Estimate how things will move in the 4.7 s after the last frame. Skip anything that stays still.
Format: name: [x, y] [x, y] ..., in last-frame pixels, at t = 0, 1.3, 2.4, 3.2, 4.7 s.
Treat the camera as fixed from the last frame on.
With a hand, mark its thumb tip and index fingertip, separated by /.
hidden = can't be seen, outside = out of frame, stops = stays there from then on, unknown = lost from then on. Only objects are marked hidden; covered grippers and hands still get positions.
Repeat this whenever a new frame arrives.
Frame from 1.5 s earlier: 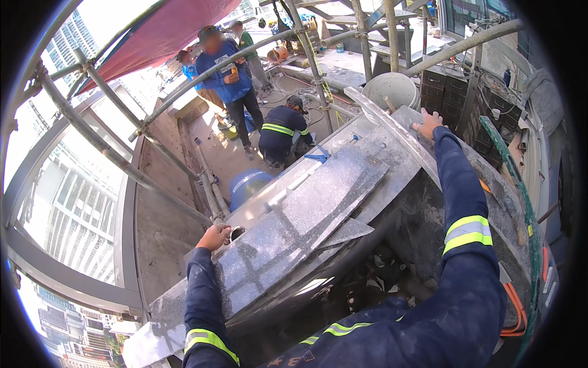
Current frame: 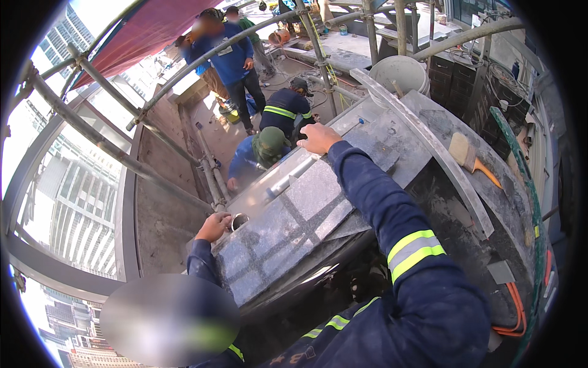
left hand: [228, 218]/[230, 217] [237, 216]/[237, 214] [244, 216]/[241, 213] [243, 216]/[240, 214] [238, 221]/[236, 215]
right hand: [300, 145]/[305, 134] [306, 140]/[310, 132] [311, 138]/[313, 128] [311, 140]/[312, 128] [310, 125]/[315, 96]

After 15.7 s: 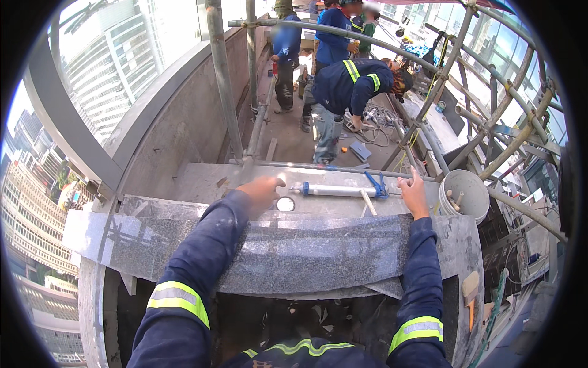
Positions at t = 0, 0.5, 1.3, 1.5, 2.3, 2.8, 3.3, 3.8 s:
left hand: [276, 196]/[281, 186] [274, 197]/[280, 185] [274, 196]/[279, 184] [272, 196]/[275, 185] [272, 194]/[277, 183] [270, 194]/[274, 184] [274, 194]/[275, 183] [265, 189]/[268, 178]
right hand: [399, 179]/[411, 166] [399, 178]/[410, 165] [400, 178]/[415, 155] [397, 178]/[413, 154] [404, 178]/[417, 152] [396, 176]/[404, 159] [453, 181]/[492, 207] [428, 83]/[447, 83]

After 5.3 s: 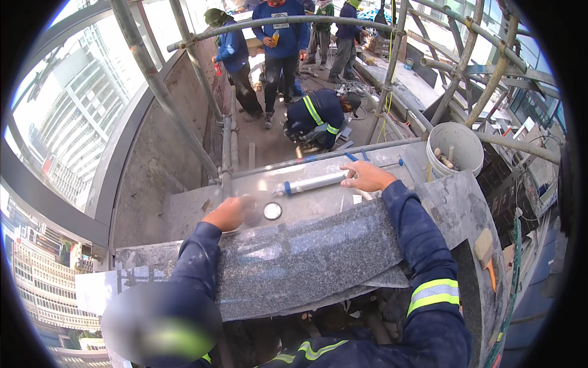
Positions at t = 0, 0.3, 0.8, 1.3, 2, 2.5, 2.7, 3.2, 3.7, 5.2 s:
pale wooden mixing stick: [365, 194] [365, 194] [365, 194] [365, 194] [365, 194] [365, 194] [365, 194] [354, 179] [361, 184] [353, 187]
left hand: [250, 211]/[254, 201] [250, 211]/[254, 201] [247, 209]/[252, 200] [249, 179]/[243, 168] [232, 189]/[228, 181] [245, 195]/[241, 186] [247, 193]/[243, 185] [239, 200]/[236, 190] [234, 192]/[232, 184] [243, 191]/[240, 182]
right hand: [343, 185]/[343, 168] [344, 185]/[343, 168] [342, 183]/[340, 167] [354, 175]/[347, 161] [344, 182]/[343, 166] [355, 187]/[354, 169] [355, 187]/[354, 170] [349, 191]/[347, 174] [352, 187]/[349, 171] [357, 185]/[353, 168]

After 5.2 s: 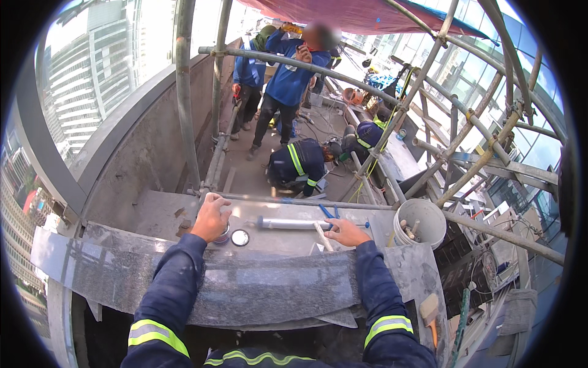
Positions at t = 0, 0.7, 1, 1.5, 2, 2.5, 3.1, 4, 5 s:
left hand: [228, 212]/[228, 203] [228, 214]/[229, 205] [226, 212]/[228, 204] [224, 212]/[228, 204] [225, 212]/[228, 205] [223, 214]/[226, 206] [219, 213]/[223, 205] [210, 198]/[209, 189] [221, 207]/[221, 199]
right hand: [327, 235]/[327, 220] [326, 236]/[326, 222] [326, 238]/[326, 224] [327, 237]/[326, 222] [326, 236]/[325, 223] [323, 236]/[322, 223] [323, 236]/[322, 224] [339, 220]/[353, 200] [392, 322]/[403, 309]

